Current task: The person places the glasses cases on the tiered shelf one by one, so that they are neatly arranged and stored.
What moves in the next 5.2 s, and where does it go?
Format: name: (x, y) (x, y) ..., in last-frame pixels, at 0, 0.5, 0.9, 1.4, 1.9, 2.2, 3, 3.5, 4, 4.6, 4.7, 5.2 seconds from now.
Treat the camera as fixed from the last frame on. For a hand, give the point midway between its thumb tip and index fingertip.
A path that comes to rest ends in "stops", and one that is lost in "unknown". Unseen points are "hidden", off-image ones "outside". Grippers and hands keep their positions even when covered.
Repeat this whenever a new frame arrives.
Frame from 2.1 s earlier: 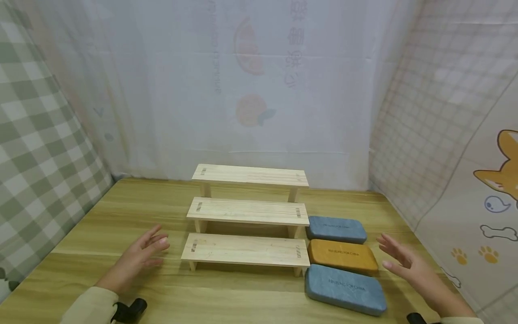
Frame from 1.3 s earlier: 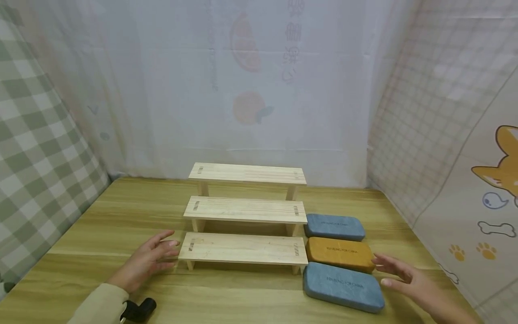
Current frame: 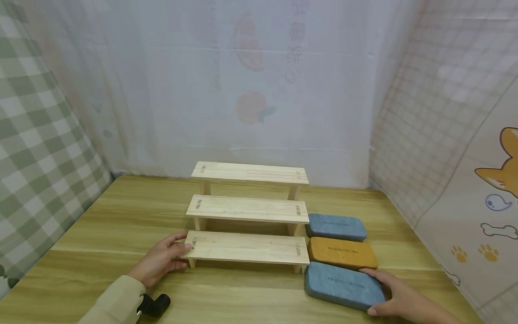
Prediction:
blue glasses case: (345, 286) (345, 285) (350, 285) (358, 272) (349, 244) (339, 224) (302, 187) (282, 173) (268, 167) (262, 166) stops
right hand: (371, 289) (372, 289) (379, 287) (391, 275) (379, 248) (369, 226) (328, 188) (307, 174) (292, 165) (285, 164) stops

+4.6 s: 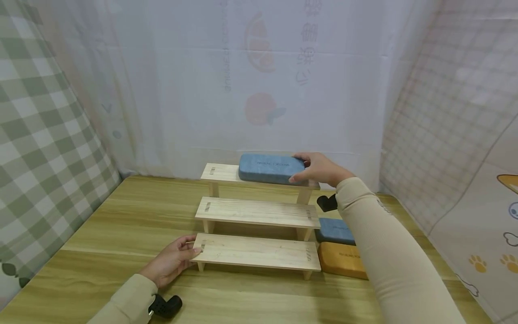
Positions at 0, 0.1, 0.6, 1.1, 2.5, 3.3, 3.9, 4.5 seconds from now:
mustard yellow glasses case: (344, 259) (344, 259) (344, 259) (344, 259) (344, 259) (344, 259) (344, 259) (359, 263)
right hand: (295, 167) (295, 167) (294, 167) (303, 163) (369, 216) (383, 244) (382, 256) (379, 260)

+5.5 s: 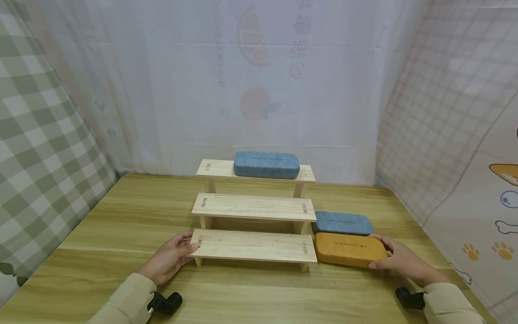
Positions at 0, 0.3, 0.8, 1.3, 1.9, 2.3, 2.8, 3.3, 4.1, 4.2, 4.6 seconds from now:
mustard yellow glasses case: (351, 249) (352, 248) (362, 239) (364, 227) (331, 216) (311, 209) (291, 203) (274, 201) (264, 201) stops
right hand: (376, 251) (377, 249) (387, 244) (390, 232) (359, 220) (337, 210) (316, 203) (299, 201) (290, 200) stops

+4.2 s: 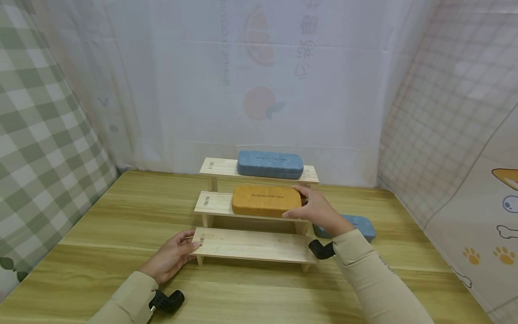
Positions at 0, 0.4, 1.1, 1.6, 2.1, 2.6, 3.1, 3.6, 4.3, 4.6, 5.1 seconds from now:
right hand: (293, 201) (291, 202) (293, 201) (310, 204) (332, 216) (348, 224) (362, 227) (369, 228) stops

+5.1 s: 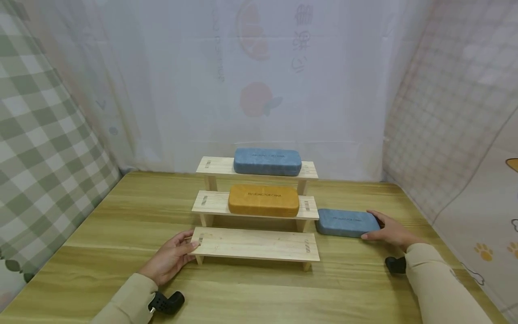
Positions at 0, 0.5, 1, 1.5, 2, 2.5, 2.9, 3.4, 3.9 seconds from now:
blue glasses case: (348, 223) (348, 223) (348, 223) (347, 222) (355, 224) (366, 230) (370, 236) (373, 251) (362, 269)
right hand: (372, 225) (371, 225) (372, 223) (376, 221) (386, 223) (396, 226) (402, 229) (405, 239) (394, 252)

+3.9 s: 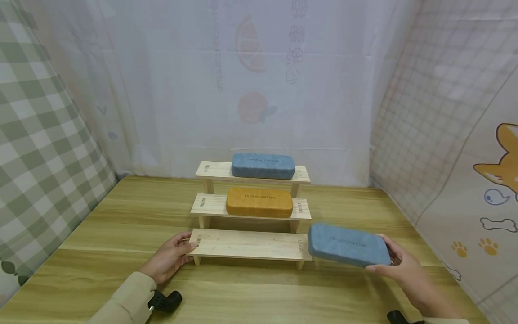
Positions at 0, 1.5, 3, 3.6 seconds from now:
blue glasses case: (349, 246) (288, 241) (260, 241) (259, 241)
right hand: (380, 249) (314, 241) (286, 239) (286, 242)

